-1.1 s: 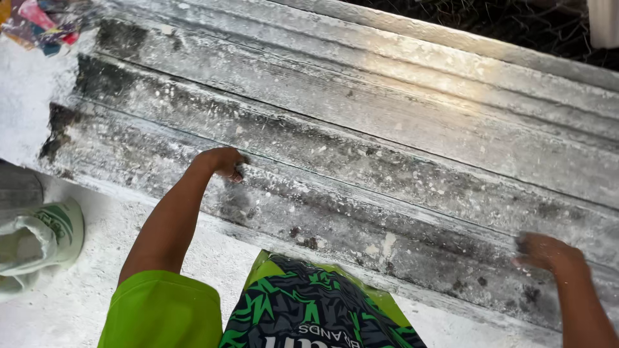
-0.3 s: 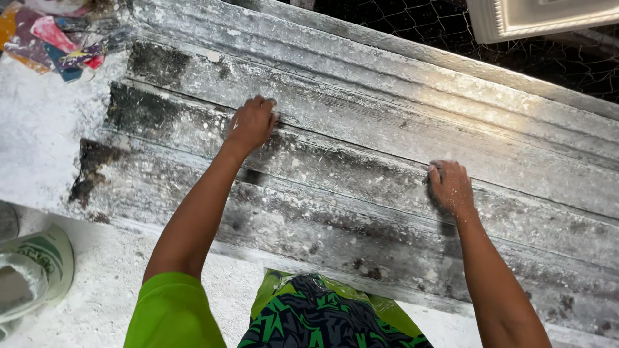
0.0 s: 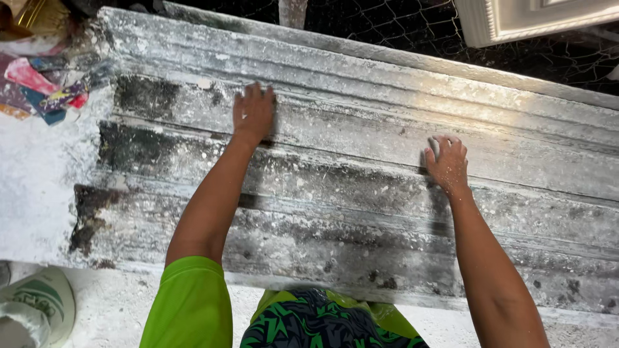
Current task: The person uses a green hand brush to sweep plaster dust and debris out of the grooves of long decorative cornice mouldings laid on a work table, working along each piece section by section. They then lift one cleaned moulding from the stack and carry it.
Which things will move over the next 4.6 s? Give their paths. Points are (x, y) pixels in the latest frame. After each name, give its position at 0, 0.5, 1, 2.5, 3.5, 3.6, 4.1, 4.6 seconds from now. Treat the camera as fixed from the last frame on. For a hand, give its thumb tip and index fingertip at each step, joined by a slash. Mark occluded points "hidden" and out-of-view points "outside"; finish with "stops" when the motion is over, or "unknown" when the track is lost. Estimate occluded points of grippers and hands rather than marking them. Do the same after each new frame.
long grey plaster-stained cornice mould: (397, 143) (369, 143) (366, 147) (385, 147) (422, 169) (424, 172) (449, 180) (458, 164)
left hand: (269, 104)/(266, 83) (208, 97)/(208, 85) (207, 98)/(210, 90) (306, 129)/(296, 118) (340, 148)/(349, 141) (339, 155)/(347, 148) (329, 165)/(342, 156) (327, 136)/(345, 132)
right hand: (428, 152)/(436, 137) (415, 139)/(424, 127) (412, 140)/(420, 130) (408, 143)/(430, 141) (412, 168)/(425, 160) (418, 177)/(430, 166) (595, 183)/outside (607, 181)/outside

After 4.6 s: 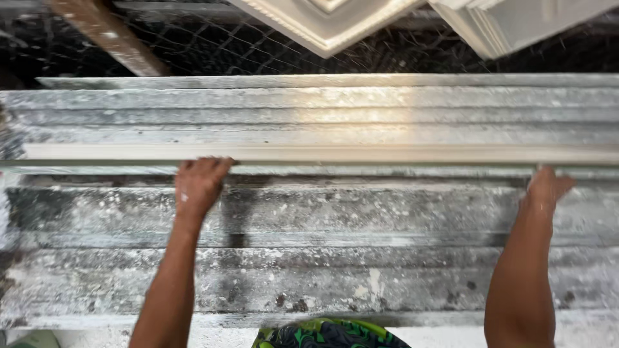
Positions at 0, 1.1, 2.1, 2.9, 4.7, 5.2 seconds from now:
long grey plaster-stained cornice mould: (368, 169) (361, 121) (353, 120) stops
long white plaster cornice moulding: (368, 153) (368, 153) (347, 173) (357, 178) (435, 102) (545, 214)
left hand: (217, 166)/(232, 159) (230, 126)/(225, 108) (209, 149)/(165, 163) (185, 169)/(146, 182) unknown
right hand: (541, 160)/(568, 171) (502, 120)/(521, 128) (483, 153)/(528, 160) (592, 169)/(584, 160) (381, 346)/(372, 342) outside

